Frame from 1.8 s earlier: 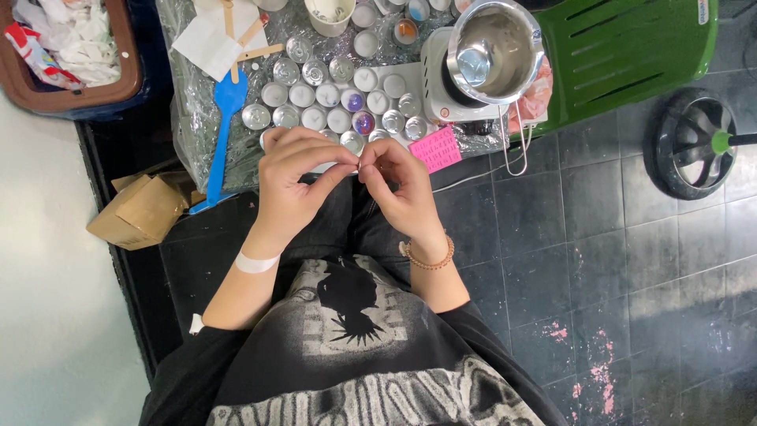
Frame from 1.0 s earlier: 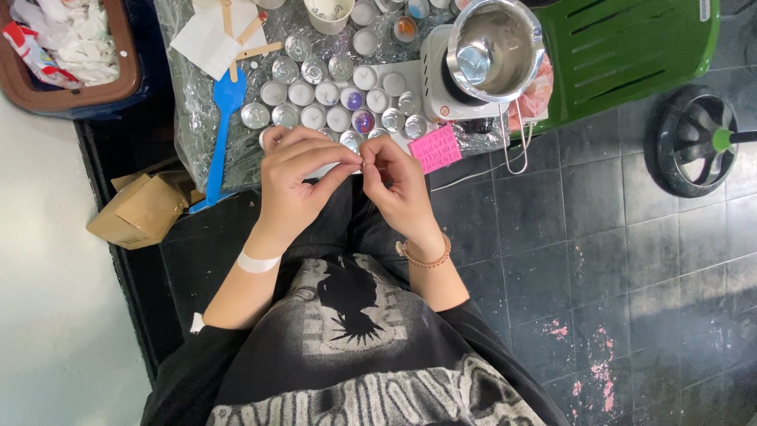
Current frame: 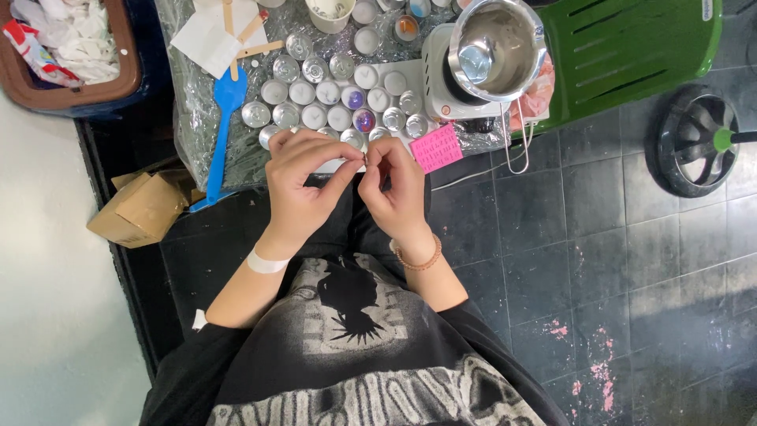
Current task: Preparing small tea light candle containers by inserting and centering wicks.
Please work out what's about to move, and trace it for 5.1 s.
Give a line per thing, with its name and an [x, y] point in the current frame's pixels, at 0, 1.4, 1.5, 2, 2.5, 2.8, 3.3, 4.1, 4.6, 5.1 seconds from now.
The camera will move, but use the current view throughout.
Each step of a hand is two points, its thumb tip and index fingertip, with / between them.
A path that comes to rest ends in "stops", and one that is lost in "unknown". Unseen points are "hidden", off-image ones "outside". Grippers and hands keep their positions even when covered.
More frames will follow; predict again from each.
small wick with metal tab: [364, 160] [365, 164] [365, 166] [365, 172] [370, 176] [371, 175] [370, 175] [371, 174] [328, 150] [284, 126]
left hand: [360, 163]/[354, 155] [362, 169]/[353, 160] [361, 170]/[353, 161] [362, 173]/[355, 164] [366, 177]/[359, 166] [368, 178]/[361, 169] [367, 175]/[361, 168] [368, 174]/[362, 169] [324, 154]/[319, 149] [289, 132]/[277, 125]
right hand: [366, 164]/[371, 161] [370, 167]/[376, 160] [370, 169]/[376, 162] [369, 171]/[377, 166] [371, 175]/[380, 169] [374, 177]/[379, 170] [378, 170]/[380, 166] [374, 171]/[375, 169] [377, 139]/[386, 143] unknown

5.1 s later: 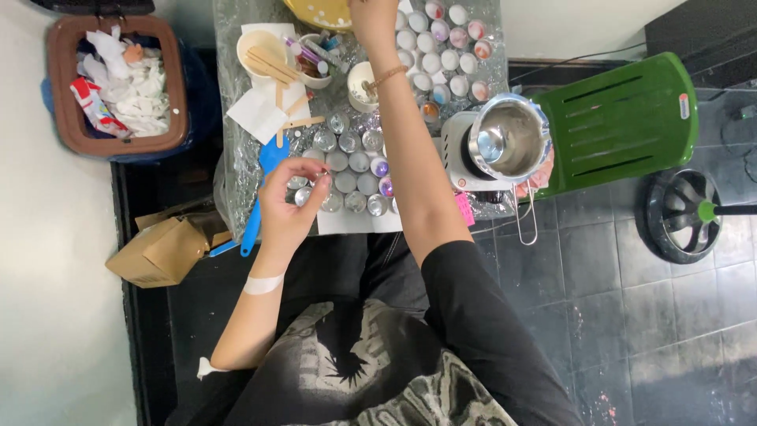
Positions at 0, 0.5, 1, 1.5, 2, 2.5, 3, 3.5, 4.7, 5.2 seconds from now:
small wick with metal tab: [324, 173] [350, 183] [387, 198] [397, 203] [392, 207] hidden hidden hidden hidden hidden
aluminium tea light cup: [412, 190] [412, 190] [417, 209] [417, 212] [403, 212] [414, 207] [404, 208] [401, 207] [401, 203] hidden
white sticker backing sheet: [257, 115] [257, 115] [257, 115] [257, 115] [257, 115] [257, 115] [257, 115] [252, 113] [279, 166] [285, 139]
left hand: [327, 178]/[319, 172] [350, 183]/[346, 179] [385, 201]/[383, 198] [395, 208]/[392, 204] [391, 208]/[388, 206] [397, 218]/[392, 201] [288, 166]/[282, 163] [276, 134]/[267, 119] [264, 149]/[262, 138] [288, 156]/[278, 132]

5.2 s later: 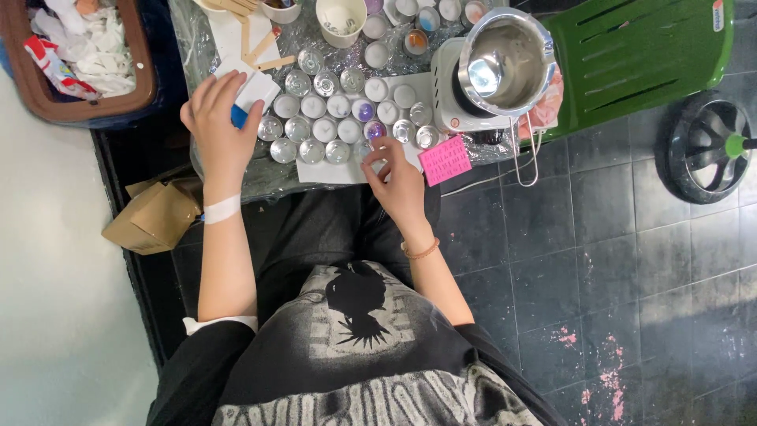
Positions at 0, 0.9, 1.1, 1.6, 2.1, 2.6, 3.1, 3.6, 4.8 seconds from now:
aluminium tea light cup: [362, 151] [342, 153] [351, 158] [357, 162] [358, 166] [358, 169] [358, 169] [359, 170] [357, 175]
left hand: [262, 108]/[246, 80] [343, 177]/[341, 146] [348, 174]/[339, 136] [354, 175]/[349, 141] [355, 177]/[349, 150] [358, 181]/[349, 150] [357, 182]/[352, 151] [359, 184]/[353, 149] [360, 188]/[353, 156]
right hand: [365, 167]/[378, 143] [361, 187]/[375, 151] [368, 168]/[370, 162] [359, 167]/[363, 160] [358, 164]/[366, 161] [366, 170]/[370, 162] [366, 171]/[368, 165] [366, 176]/[371, 171] [364, 178]/[367, 165]

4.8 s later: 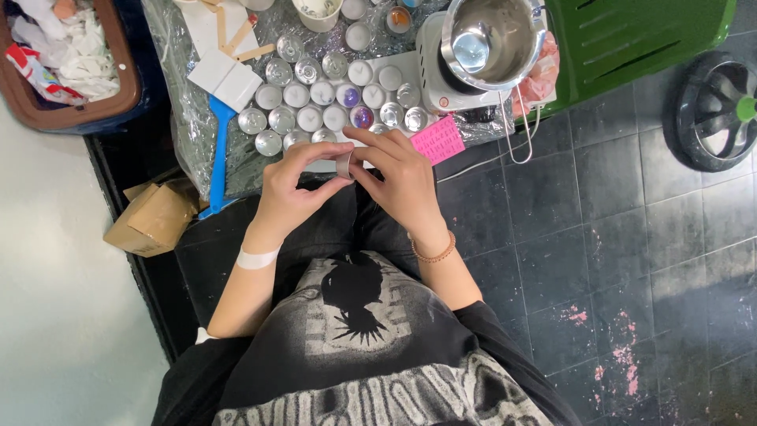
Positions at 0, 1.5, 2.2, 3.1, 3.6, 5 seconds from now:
aluminium tea light cup: [347, 164] [356, 164] [358, 165] [363, 167] stops
left hand: [349, 179]/[338, 145] [354, 179]/[343, 145] [355, 177]/[340, 139] [360, 181]/[348, 149] [359, 179]/[348, 148] [362, 190]/[350, 139]
right hand: [352, 168]/[353, 154] [360, 169]/[366, 161] [369, 169]/[377, 160] [370, 172]/[377, 166] [369, 173]/[377, 167] [373, 180]/[376, 169]

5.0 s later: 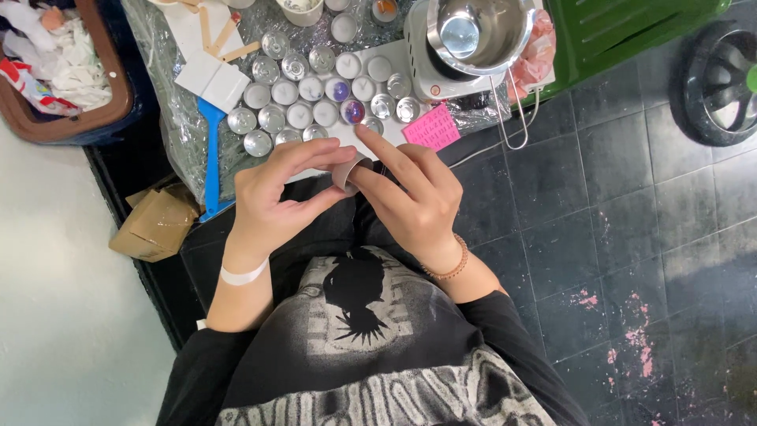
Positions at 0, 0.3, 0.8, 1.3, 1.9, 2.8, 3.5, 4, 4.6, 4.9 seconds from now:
aluminium tea light cup: [349, 172] [351, 166] [346, 164] [350, 162] [345, 160] [354, 165] [349, 164] [345, 159] [214, 130] [201, 129]
left hand: [349, 189]/[332, 138] [348, 182]/[335, 138] [346, 175]/[331, 127] [351, 179]/[332, 129] [347, 176]/[328, 122] [353, 182]/[336, 121] [350, 183]/[329, 119] [342, 180]/[326, 117] [231, 154]/[177, 119] [220, 147]/[166, 120]
right hand: [360, 178]/[360, 168] [356, 169]/[362, 160] [354, 166]/[357, 155] [358, 167]/[362, 158] [354, 164]/[355, 151] [359, 170]/[365, 158] [361, 169]/[354, 154] [400, 149]/[411, 145] [297, 67]/[298, 61] outside

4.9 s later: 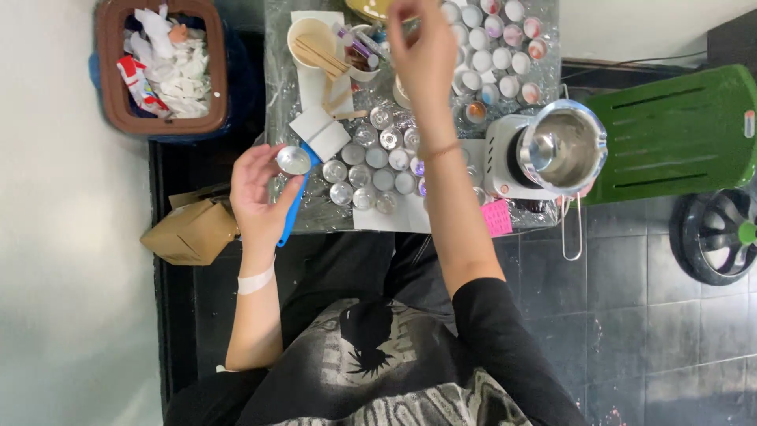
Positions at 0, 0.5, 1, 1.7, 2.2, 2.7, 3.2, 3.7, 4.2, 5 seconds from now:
aluminium tea light cup: [293, 160] [328, 165] [338, 170] [379, 167] [386, 173] [383, 179] [394, 188] [394, 187] [392, 184] [397, 191]
small wick with metal tab: hidden hidden hidden [382, 169] [384, 173] [384, 180] [395, 189] [395, 187] [394, 184] [396, 192]
left hand: [302, 179]/[268, 146] [333, 182]/[307, 146] [344, 187]/[322, 151] [380, 186]/[362, 147] [386, 190]/[366, 150] [384, 199]/[366, 153] [394, 203]/[392, 187] [392, 198]/[383, 193] [390, 196]/[384, 194] [284, 143]/[273, 129]
right hand: [390, 24]/[397, 25] [405, 71]/[402, 68] [401, 97]/[404, 94] [386, 172]/[391, 167] [385, 177]/[391, 172] [409, 192]/[410, 180] [437, 205]/[439, 196] [403, 198]/[407, 185] [405, 190]/[408, 182] [437, 192]/[440, 188]

